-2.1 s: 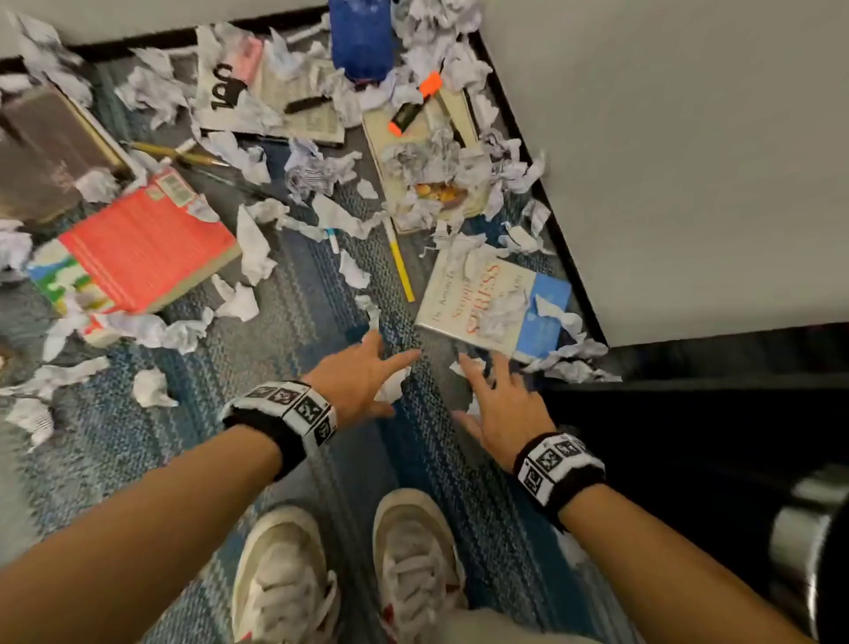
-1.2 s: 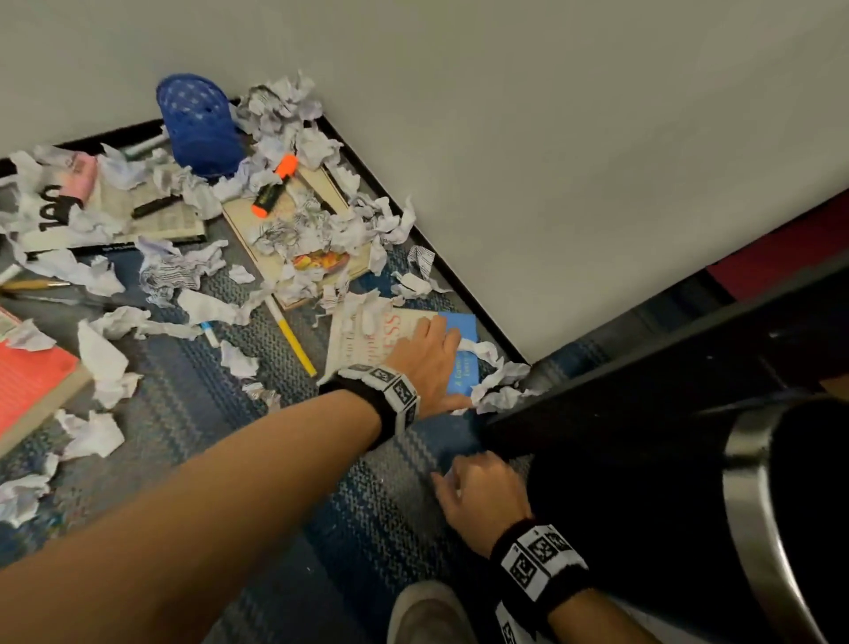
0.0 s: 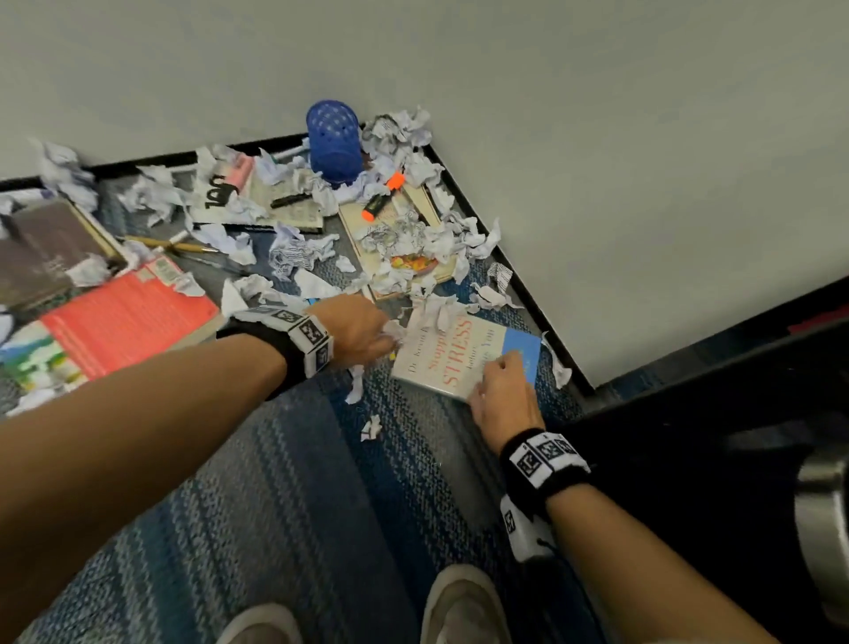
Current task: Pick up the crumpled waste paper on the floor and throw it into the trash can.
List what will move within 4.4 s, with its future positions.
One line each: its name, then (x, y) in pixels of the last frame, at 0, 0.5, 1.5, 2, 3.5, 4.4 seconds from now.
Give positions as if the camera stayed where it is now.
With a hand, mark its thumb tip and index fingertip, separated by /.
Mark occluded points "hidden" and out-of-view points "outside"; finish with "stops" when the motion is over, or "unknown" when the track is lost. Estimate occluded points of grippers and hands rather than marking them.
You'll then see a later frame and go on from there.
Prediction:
bunch of crumpled white paper: (393, 332) (387, 412) (341, 379) (342, 358) (304, 292) (280, 230)
bunch of crumpled white paper: (536, 389) (553, 338) (472, 304) (430, 286) (417, 253) (376, 267)
left hand: (396, 336)/(365, 337) (388, 412)/(404, 387) (334, 377)/(333, 335) (342, 373)/(332, 347) (297, 315)/(301, 285) (261, 235)/(263, 224)
right hand: (480, 379)/(487, 375) (538, 354)/(559, 340) (515, 336)/(527, 327) (420, 301)/(439, 279) (416, 260)/(420, 241) (362, 286)/(368, 256)

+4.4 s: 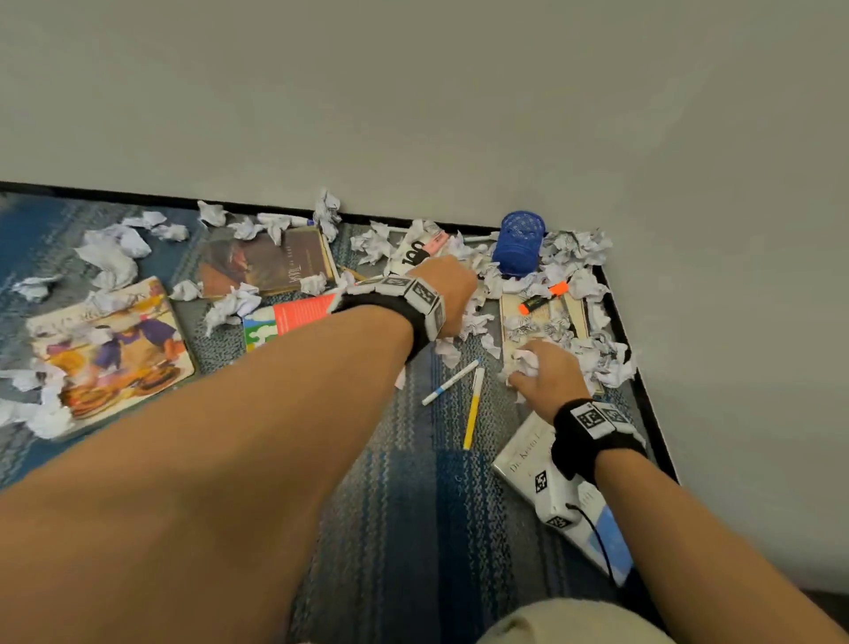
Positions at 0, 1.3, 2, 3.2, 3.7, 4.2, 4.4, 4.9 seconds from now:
bunch of crumpled white paper: (470, 312) outside hidden hidden hidden hidden hidden hidden
bunch of crumpled white paper: (524, 363) outside hidden hidden hidden hidden hidden hidden
bunch of crumpled white paper: (224, 400) (224, 400) (224, 400) (223, 428) (198, 433) (182, 425) (175, 421) (216, 438)
bunch of crumpled white paper: (309, 397) (309, 397) (309, 397) (319, 403) (286, 398) (356, 379) (331, 386) (291, 399)
left hand: (454, 310)/(457, 302) outside (501, 439)/(489, 433) (284, 426)/(288, 406) (277, 409)/(285, 372) (240, 403)/(227, 423) (226, 398)/(229, 406) (205, 414)/(183, 413)
right hand: (507, 374)/(520, 350) outside (634, 538)/(677, 535) (339, 405)/(344, 384) (277, 410)/(291, 414) (351, 381)/(373, 378) (343, 395)/(339, 377) (295, 415)/(298, 404)

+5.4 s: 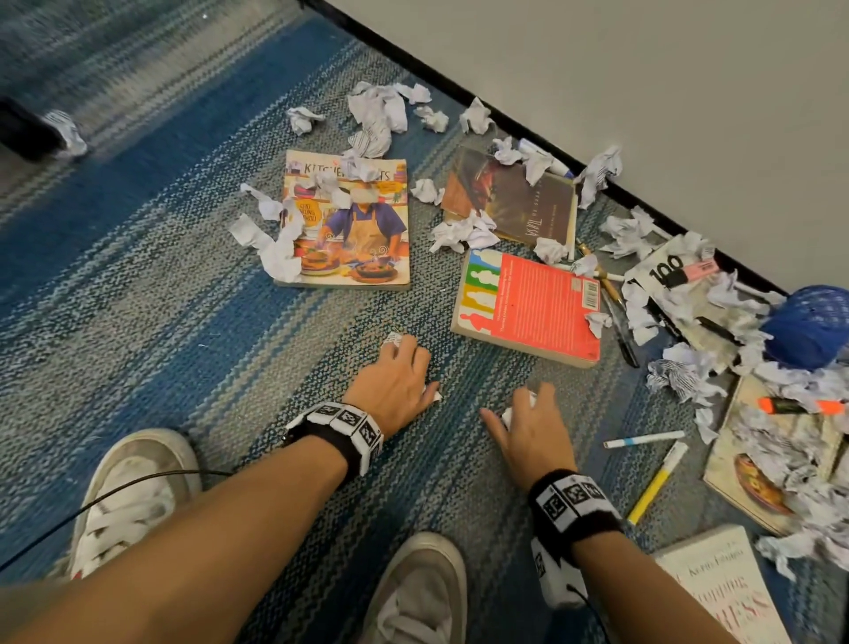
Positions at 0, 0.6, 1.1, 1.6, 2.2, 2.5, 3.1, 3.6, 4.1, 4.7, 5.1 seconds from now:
bunch of crumpled white paper: (405, 361) (276, 237) (299, 222) (290, 240) (430, 293) (441, 262) (495, 226) outside hidden outside hidden
bunch of crumpled white paper: (517, 409) (406, 232) (315, 175) (381, 184) (467, 196) (454, 239) (557, 232) outside hidden hidden hidden
left hand: (439, 382)/(415, 354) (347, 277)/(310, 267) (304, 231)/(286, 185) (280, 236)/(271, 228) (422, 286)/(428, 255) (429, 277)/(439, 252) (480, 215)/(486, 205) outside unknown
right hand: (481, 418)/(513, 415) (403, 251)/(396, 239) (324, 189)/(309, 150) (388, 191)/(387, 162) (452, 209)/(478, 188) (455, 263)/(455, 237) (546, 269)/(556, 249) outside unknown

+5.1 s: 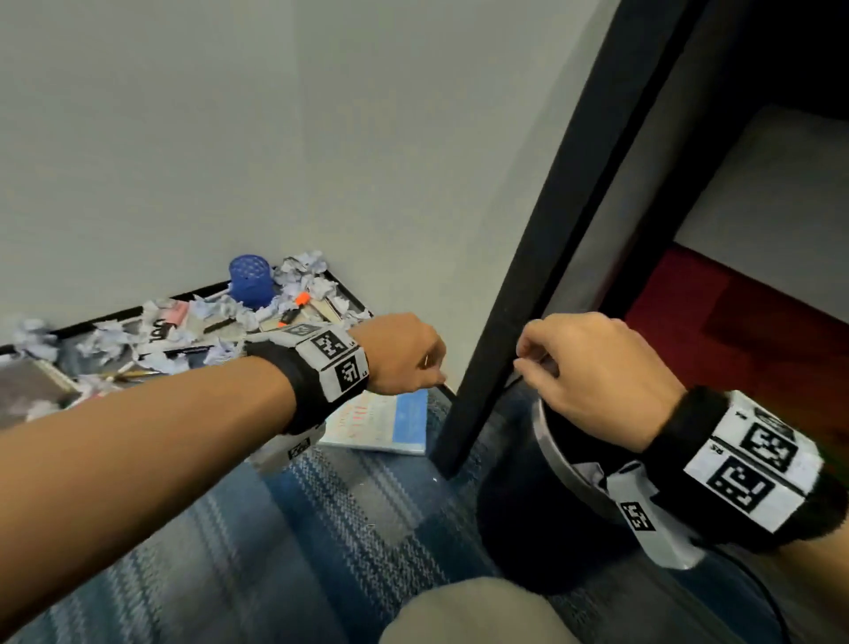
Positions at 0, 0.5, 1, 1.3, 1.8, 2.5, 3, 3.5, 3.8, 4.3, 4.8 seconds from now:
bunch of crumpled white paper: hidden outside outside outside (36, 463) (96, 385) (121, 376) (145, 367) (169, 363) (208, 356) (276, 357)
bunch of crumpled white paper: (67, 443) (67, 443) (63, 445) (105, 425) (161, 399) (220, 371) (164, 359) (178, 375) (191, 363) (268, 314) (354, 315)
left hand: (447, 375)/(425, 378) (129, 451)/(118, 461) (55, 483)/(3, 472) outside (10, 443)/(11, 457) (97, 378)/(58, 399) (102, 362)/(95, 360) (138, 382)/(141, 373) (145, 358)/(138, 364) (202, 356)/(201, 354) (268, 360)/(265, 353)
right hand: (514, 360)/(525, 361) (244, 387)/(267, 379) (47, 462)/(45, 433) (54, 428)/(55, 432) (165, 374)/(182, 378) (216, 396)/(213, 374) (166, 360)/(157, 349) (172, 372)/(165, 365) (180, 361)/(195, 360) (252, 313)/(256, 316) (340, 312)/(347, 307)

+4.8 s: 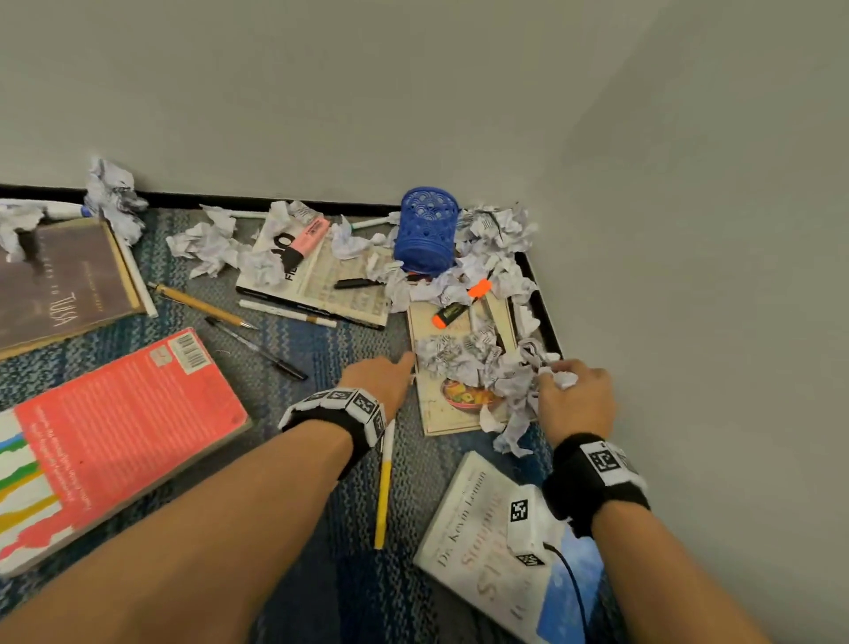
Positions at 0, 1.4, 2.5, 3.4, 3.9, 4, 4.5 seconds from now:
bunch of crumpled white paper: (414, 372) (467, 395) hidden outside outside outside hidden
bunch of crumpled white paper: (557, 378) (543, 420) hidden outside hidden hidden hidden
left hand: (405, 381)/(402, 359) (460, 370)/(460, 365) unknown
right hand: (544, 371)/(554, 361) (534, 423)/(534, 433) unknown

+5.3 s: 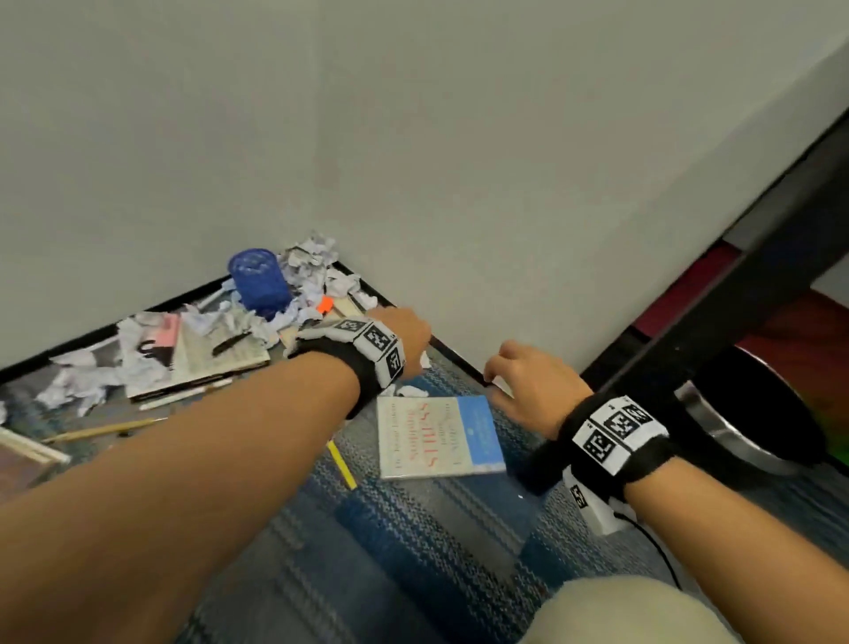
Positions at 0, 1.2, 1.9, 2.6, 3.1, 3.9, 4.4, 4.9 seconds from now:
bunch of crumpled white paper: (411, 390) hidden (348, 327) (326, 343) (311, 355) (267, 328) (268, 324) hidden
bunch of crumpled white paper: hidden (411, 342) (409, 347) (398, 339) (375, 328) (338, 291) (308, 313) (371, 293)
orange and black highlighter: (318, 319) (318, 319) (318, 319) (318, 319) (318, 319) (318, 319) (318, 341) (331, 327)
left hand: (419, 363)/(406, 356) (391, 377)/(379, 352) (347, 344)/(344, 334) (350, 340)/(356, 332) (320, 347)/(306, 338) (284, 336)/(274, 352) (262, 334)/(263, 330) (336, 339)/(325, 342)
right hand: (490, 384)/(491, 380) (415, 342)/(422, 343) (405, 343)/(409, 333) (403, 333)/(400, 329) (377, 316)/(379, 316) (328, 293)/(327, 281) (300, 309)/(309, 309) (360, 295)/(366, 261)

